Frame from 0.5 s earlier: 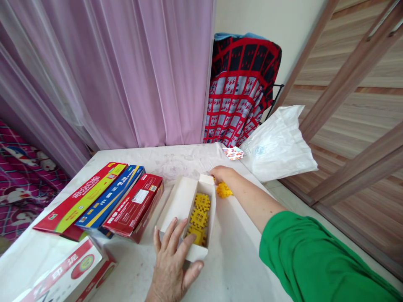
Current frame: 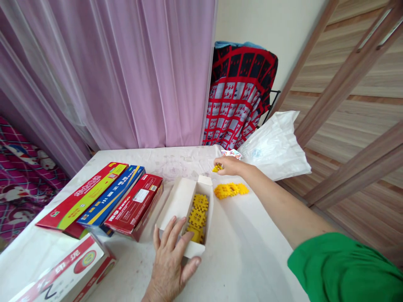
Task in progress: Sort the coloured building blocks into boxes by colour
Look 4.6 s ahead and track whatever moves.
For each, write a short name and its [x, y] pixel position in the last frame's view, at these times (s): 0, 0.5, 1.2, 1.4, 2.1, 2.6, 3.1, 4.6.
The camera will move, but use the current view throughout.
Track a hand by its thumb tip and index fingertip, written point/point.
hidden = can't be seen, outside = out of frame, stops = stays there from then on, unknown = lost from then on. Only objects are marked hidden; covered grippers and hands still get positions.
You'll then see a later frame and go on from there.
small bunch of yellow blocks: [218, 168] [198, 218] [195, 227] [196, 226] [196, 222] [196, 222] [196, 222] hidden
stack of yellow lattice blocks: [224, 191] [224, 191] [224, 191] [224, 191] [224, 191] [221, 192] [221, 191] [193, 235]
left hand: [195, 256]/[191, 236] [194, 254]/[191, 234] [194, 253]/[188, 227] [194, 253]/[188, 227] [194, 253]/[190, 231] [191, 256]/[184, 243] [187, 253]/[185, 239] [191, 250]/[179, 223]
right hand: [218, 174]/[213, 169] [203, 216]/[194, 215] [203, 235]/[190, 226] [202, 216]/[193, 223] [215, 181]/[211, 183] [227, 200]/[214, 187] [225, 196]/[217, 186] [206, 248]/[190, 231]

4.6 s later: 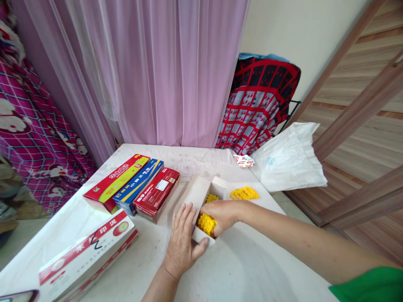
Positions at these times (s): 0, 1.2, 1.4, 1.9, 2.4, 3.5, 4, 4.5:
right hand: [216, 238]/[203, 221] [220, 222]/[208, 208] [221, 223]/[206, 207] [219, 208]/[209, 204] [223, 216]/[217, 221] [221, 216]/[212, 201] [220, 206]/[214, 201] [244, 177]/[236, 176]

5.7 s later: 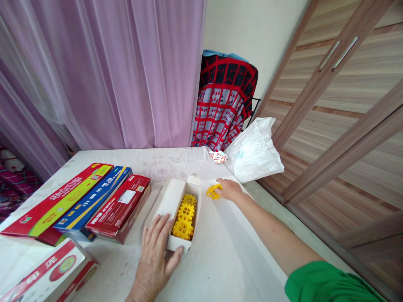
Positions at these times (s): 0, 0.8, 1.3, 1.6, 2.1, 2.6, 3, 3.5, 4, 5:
yellow ring-shaped blocks: [213, 192] [212, 191] [214, 192] [214, 191] [214, 192] [214, 193] [211, 193] [213, 188] [202, 181] [190, 200]
right hand: [216, 190]/[217, 182] [212, 196]/[213, 188] [225, 183]/[229, 173] [223, 191]/[225, 181] [226, 193]/[225, 182] [226, 198]/[223, 185] [212, 196]/[213, 189] [211, 193]/[216, 188] [203, 189]/[202, 179] [220, 182]/[218, 179]

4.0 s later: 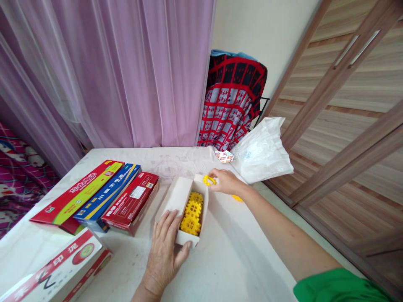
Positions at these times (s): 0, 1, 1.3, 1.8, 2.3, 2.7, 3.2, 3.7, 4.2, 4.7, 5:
yellow ring-shaped blocks: [209, 180] [197, 197] [197, 197] [197, 197] hidden hidden hidden hidden hidden hidden hidden
yellow open-centred gear block: hidden [238, 195] [239, 193] [237, 192] [205, 186] [197, 193] stops
solid yellow gear blocks: [237, 198] [237, 198] [237, 198] [237, 198] [237, 198] [237, 198] [237, 198] [239, 194] [236, 194] [199, 200] [196, 204]
right hand: [210, 187]/[209, 178] [227, 182]/[224, 178] [240, 201]/[237, 186] [238, 197]/[235, 186] [203, 196]/[202, 175] [195, 201]/[195, 184] [207, 194]/[205, 193] [239, 200]/[238, 186] [236, 198]/[235, 189] [200, 209]/[198, 194] [196, 214]/[196, 200]

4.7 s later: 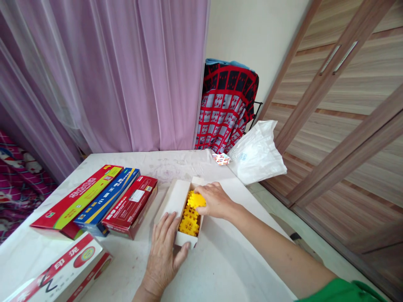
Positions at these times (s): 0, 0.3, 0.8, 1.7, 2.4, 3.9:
red cardboard box with white interior: [187, 213] [187, 213] [187, 213] [186, 213] [193, 238] [195, 237]
solid yellow gear blocks: [196, 200] [194, 205] [191, 215] [187, 226] stops
left hand: [184, 241]/[180, 219] [184, 241]/[180, 219] [184, 242]/[179, 219] [183, 241]/[177, 218] [142, 239]/[157, 228] [168, 216]/[168, 212]
right hand: [198, 210]/[196, 195] [194, 215]/[194, 201] [189, 225]/[189, 208] [201, 186]/[197, 190] [224, 225]/[219, 210] [227, 206]/[214, 214]

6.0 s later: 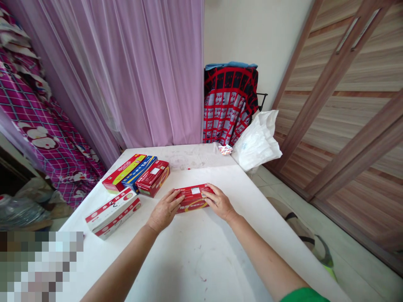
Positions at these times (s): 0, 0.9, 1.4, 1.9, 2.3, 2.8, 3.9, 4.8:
red cardboard box with white interior: [192, 198] [217, 181] [220, 182] [216, 181] [211, 186] [202, 184] [212, 175] [218, 181]
white box with red stripe: [114, 213] [115, 212] [157, 211] [188, 187] [187, 190] stops
red and lime-green box: [123, 172] [123, 172] [123, 172] [123, 172] [123, 174] [130, 176] [151, 183] [151, 183]
blue box with yellow stripe: [139, 172] [139, 172] [139, 172] [139, 172] [139, 172] [144, 175] [168, 179] [168, 179]
dark red box with white label: [153, 177] [153, 177] [153, 177] [153, 177] [153, 177] [158, 179] [185, 179] [185, 179]
left hand: [179, 205]/[184, 197] [110, 221]/[100, 204] [150, 221]/[141, 203] [189, 195]/[181, 178] [117, 165]/[105, 167] [131, 176]/[127, 177] [149, 219]/[148, 213] [155, 229]/[162, 225]
right hand: [206, 199]/[201, 192] [222, 186]/[230, 177] [222, 195]/[238, 185] [219, 194]/[235, 184] [210, 195]/[232, 190] [195, 200]/[212, 191] [215, 216]/[211, 209] [220, 186]/[223, 178]

